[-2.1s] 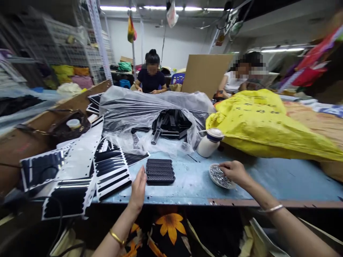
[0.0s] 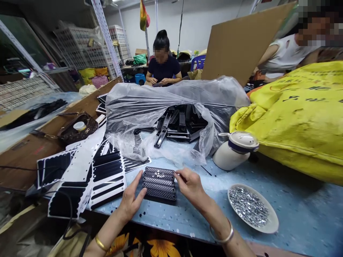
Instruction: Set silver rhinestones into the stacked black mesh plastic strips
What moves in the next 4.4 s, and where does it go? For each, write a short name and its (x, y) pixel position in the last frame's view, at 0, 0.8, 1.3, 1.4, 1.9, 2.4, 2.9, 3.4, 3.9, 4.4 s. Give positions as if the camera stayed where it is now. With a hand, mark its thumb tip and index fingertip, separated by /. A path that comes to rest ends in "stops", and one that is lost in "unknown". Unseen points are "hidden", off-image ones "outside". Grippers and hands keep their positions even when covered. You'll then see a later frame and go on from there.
left hand: (143, 187)/(141, 170) (146, 190)/(143, 170) (149, 191)/(145, 170) (152, 193)/(146, 170) (152, 195)/(144, 169) (151, 194)/(144, 168) (152, 195)/(144, 169) (152, 191)/(146, 169) stops
right hand: (175, 173)/(173, 175) (177, 177)/(174, 180) (180, 173)/(179, 170) (180, 173)/(179, 171) (178, 172)/(180, 169) (177, 176)/(181, 166) (179, 173)/(180, 165) (178, 172)/(178, 166) stops

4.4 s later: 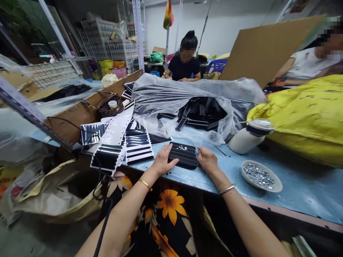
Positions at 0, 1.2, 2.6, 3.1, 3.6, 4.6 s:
left hand: (179, 160)/(173, 145) (176, 146)/(179, 142) (172, 144)/(179, 143) (171, 151)/(181, 146) stops
right hand: (200, 150)/(197, 149) (199, 150)/(197, 151) (199, 150)/(194, 148) (202, 159)/(193, 151) stops

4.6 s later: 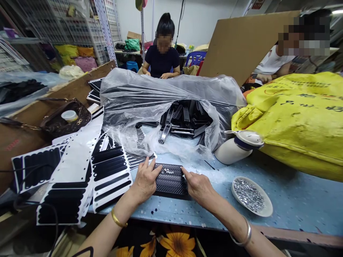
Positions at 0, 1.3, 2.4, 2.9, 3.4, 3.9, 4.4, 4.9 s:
left hand: (150, 176)/(161, 165) (141, 170)/(154, 165) (152, 181)/(163, 172) stops
right hand: (191, 179)/(182, 168) (192, 180)/(181, 168) (191, 183)/(179, 172) (193, 184)/(181, 174) (191, 178)/(182, 172) (193, 191)/(180, 173) (194, 187)/(182, 173) (184, 177)/(180, 174)

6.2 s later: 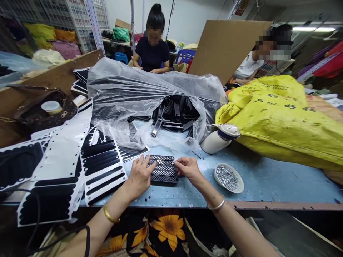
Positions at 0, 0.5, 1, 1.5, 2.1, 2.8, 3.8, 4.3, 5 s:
left hand: (146, 171)/(156, 163) (146, 171)/(156, 162) (136, 170)/(148, 160) (136, 169)/(148, 161) (136, 166)/(145, 159) (146, 160)/(147, 163) (144, 162)/(145, 163) (145, 165)/(148, 161) (145, 161)/(145, 167)

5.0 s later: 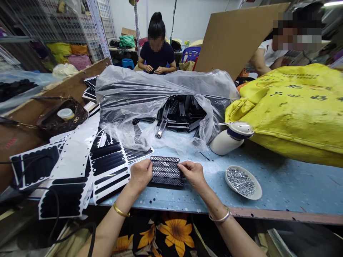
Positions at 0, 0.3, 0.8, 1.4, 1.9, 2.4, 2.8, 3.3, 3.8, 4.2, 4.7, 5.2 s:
thin dark pick tool: (204, 156) (204, 156) (204, 156) (204, 156) (204, 156) (200, 153) (197, 160) (158, 163) (155, 163) (157, 163) (157, 162) (197, 166)
left hand: (150, 162)/(150, 168) (149, 163)/(149, 166) (148, 160)/(150, 163) (149, 162)/(149, 164) (148, 160)/(149, 161) (147, 163)/(151, 163) (146, 167)/(151, 163) (147, 166)/(152, 162) (147, 166)/(151, 161) (147, 167)/(151, 160) (145, 172)/(156, 162) (142, 171)/(153, 162)
right hand: (177, 163)/(177, 167) (177, 163)/(177, 167) (178, 163)/(177, 167) (177, 163)/(177, 167) (179, 163)/(178, 168) (204, 158)/(204, 157) (199, 165)/(198, 166) (163, 163)/(164, 170) (161, 162)/(161, 169) (163, 162)/(163, 168) (163, 163)/(163, 169) (199, 168)/(198, 169)

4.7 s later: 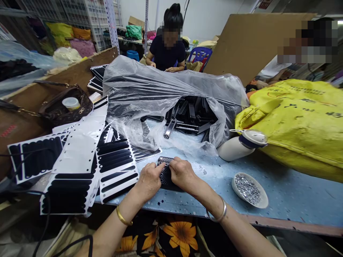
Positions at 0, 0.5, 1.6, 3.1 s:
thin dark pick tool: (167, 164) (206, 170) (213, 175) (213, 175)
left hand: (154, 173)/(165, 163) (150, 171)/(161, 163) (171, 167)/(169, 169) (158, 180)/(168, 171)
right hand: (173, 165)/(172, 171) (208, 173)/(206, 173) (183, 169)/(180, 168) (198, 186)/(186, 174)

